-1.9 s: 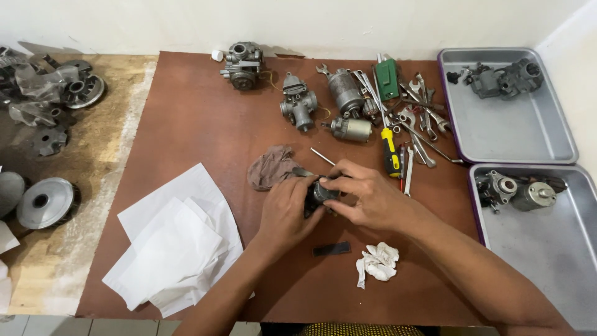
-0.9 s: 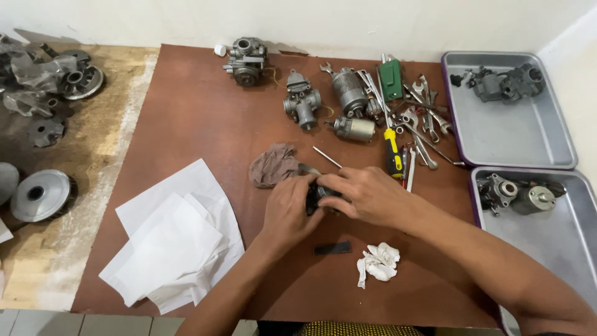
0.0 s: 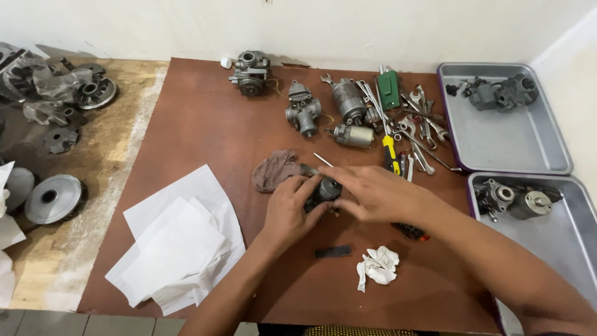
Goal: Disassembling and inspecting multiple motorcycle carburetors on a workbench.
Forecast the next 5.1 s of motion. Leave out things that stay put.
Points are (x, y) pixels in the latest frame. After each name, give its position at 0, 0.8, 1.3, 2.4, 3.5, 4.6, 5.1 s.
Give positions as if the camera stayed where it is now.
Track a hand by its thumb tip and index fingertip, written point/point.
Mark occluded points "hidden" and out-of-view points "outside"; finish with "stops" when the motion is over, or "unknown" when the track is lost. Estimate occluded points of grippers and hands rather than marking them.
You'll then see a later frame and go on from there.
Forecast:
grey carburetor with round screw cap and black hose: (324, 193) (321, 194) (315, 202) (358, 171) (348, 171) (349, 170) (337, 161)
left hand: (326, 207)/(322, 177) (326, 208)/(314, 180) (321, 213)/(310, 177) (371, 201)/(344, 145) (342, 162)/(337, 149) (344, 175)/(339, 149) (315, 151)/(326, 139)
right hand: (334, 202)/(322, 171) (328, 199)/(333, 173) (315, 209)/(322, 189) (398, 146)/(382, 143) (390, 153)/(377, 153) (356, 148)/(346, 160) (369, 150)/(358, 138)

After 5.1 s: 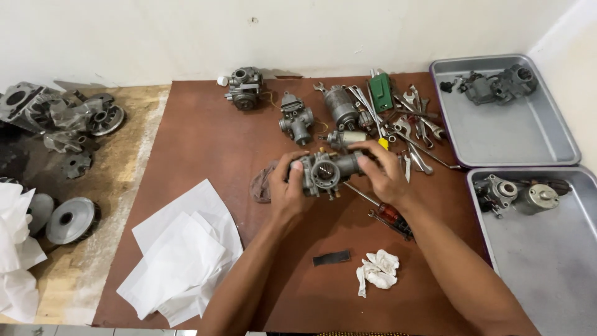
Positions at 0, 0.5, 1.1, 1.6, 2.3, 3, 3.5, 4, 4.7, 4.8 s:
grey carburetor with round screw cap and black hose: (324, 173) (320, 173) (319, 180) (322, 183) (313, 168) stops
left hand: (299, 165)/(310, 153) (295, 165)/(304, 151) (295, 176)/(305, 156) (306, 189)/(311, 161) (290, 145)/(312, 162) (301, 161)/(323, 178) (299, 165)/(320, 182) (299, 164)/(318, 181) (302, 169)/(318, 188) (301, 168)/(316, 187)
right hand: (354, 160)/(344, 149) (350, 174)/(345, 157) (353, 167)/(348, 159) (354, 156)/(359, 184) (367, 149)/(348, 121) (329, 197)/(342, 135) (325, 197)/(347, 127) (354, 184)/(359, 122) (325, 200)/(337, 146) (331, 195)/(335, 140)

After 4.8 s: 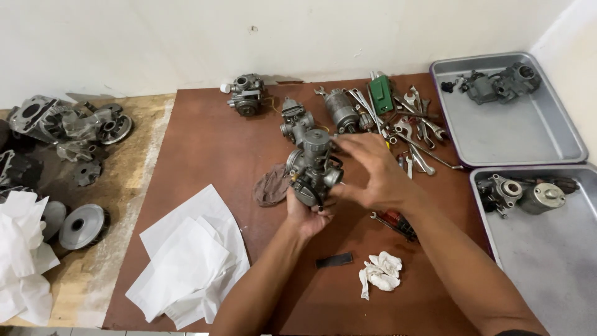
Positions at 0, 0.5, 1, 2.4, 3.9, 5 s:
grey carburetor with round screw cap and black hose: (313, 170) (336, 186) (335, 186) (323, 172) (329, 180) (316, 179)
left hand: (300, 170)/(316, 188) (316, 168)/(322, 188) (311, 171)/(322, 185) (291, 165)/(303, 172) (309, 177)/(312, 158) (280, 168)/(302, 158)
right hand: (327, 196)/(331, 142) (358, 174)/(363, 151) (355, 162)/(362, 163) (355, 175)/(348, 147) (352, 147)/(354, 176) (343, 159)/(345, 185)

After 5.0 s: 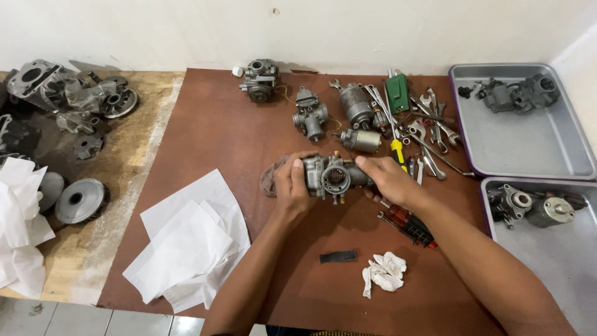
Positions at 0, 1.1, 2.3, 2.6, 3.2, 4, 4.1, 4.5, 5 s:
grey carburetor with round screw cap and black hose: (331, 177) (330, 187) (316, 72) (315, 77) (315, 79) (305, 84) (303, 86) (307, 91) (307, 91)
grey carburetor with pointed float bowl: (310, 115) (310, 115) (310, 115) (310, 115) (313, 112) (331, 144) (330, 146) (332, 148) (335, 158)
small beige starter motor: (361, 141) (361, 141) (361, 141) (361, 141) (361, 141) (361, 141) (361, 141) (361, 141) (368, 168)
left hand: (297, 163)/(319, 154) (295, 173)/(317, 161) (289, 155)/(279, 156) (298, 142)/(276, 128) (315, 113)/(297, 91) (334, 138)/(318, 117) (332, 140)/(317, 120) (333, 146)/(316, 125) (340, 155)/(326, 134)
right hand: (359, 158)/(358, 185) (359, 179)/(351, 193) (322, 85)/(324, 62) (320, 89)/(325, 66) (320, 89)/(327, 71) (308, 102)/(311, 85) (306, 105)/(309, 87) (321, 113)/(315, 97) (365, 156)/(351, 145)

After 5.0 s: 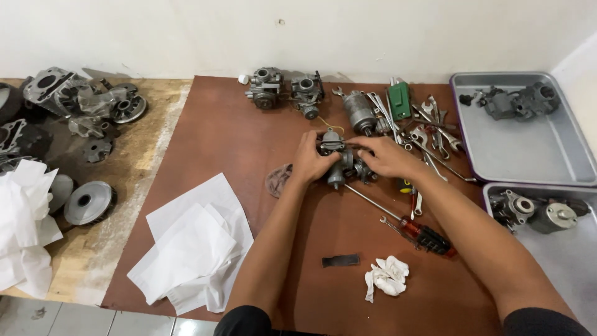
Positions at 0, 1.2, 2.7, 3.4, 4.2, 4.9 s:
grey carburetor with pointed float bowl: (335, 159) (347, 175) stops
small beige starter motor: (366, 166) (381, 164) stops
black sandpaper strip: (340, 260) (340, 260) (346, 268) (430, 206) (418, 226) (445, 243)
left hand: (339, 155)/(326, 135) (356, 174)/(352, 148) (325, 143)/(334, 139) (327, 143)/(336, 139) (328, 146)/(336, 141) (332, 145)/(341, 140)
right hand: (363, 155)/(350, 145) (434, 156)/(426, 145) (352, 265)/(353, 255) (420, 215)/(420, 202) (413, 227)/(415, 226) (442, 243)/(433, 228)

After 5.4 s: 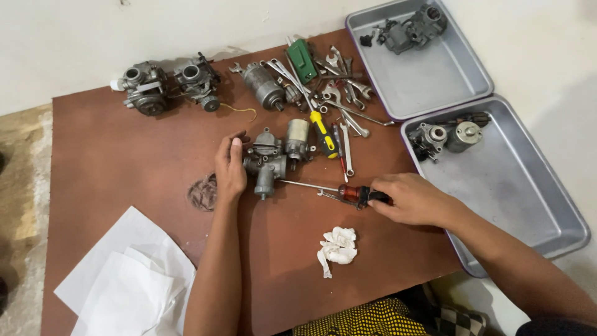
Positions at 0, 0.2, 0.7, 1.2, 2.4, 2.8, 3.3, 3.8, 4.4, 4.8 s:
grey carburetor with pointed float bowl: (266, 161) (266, 161) (266, 161) (266, 161) (266, 161) (266, 161) (262, 164) (246, 149) stops
black sandpaper strip: (379, 197) (375, 195) (353, 186) (342, 180) (306, 178) hidden hidden hidden (306, 172) (306, 172)
left hand: (235, 140)/(245, 131) (236, 140)/(246, 131) (236, 142)/(246, 133) (236, 143)/(246, 134) (232, 143)/(244, 134) (234, 144)/(246, 134) (219, 142)/(237, 132) (195, 141)/(216, 126) (195, 139)/(217, 124) (198, 141)/(223, 126)
right hand: (373, 201)/(374, 197) (370, 198)/(370, 193) (344, 193)/(350, 188) (339, 185)/(336, 173) (312, 186)/(309, 177) (285, 187)/(282, 143) (274, 184)/(255, 141) (255, 170)/(243, 124) (353, 92)/(354, 66) (428, 51)/(437, 28)

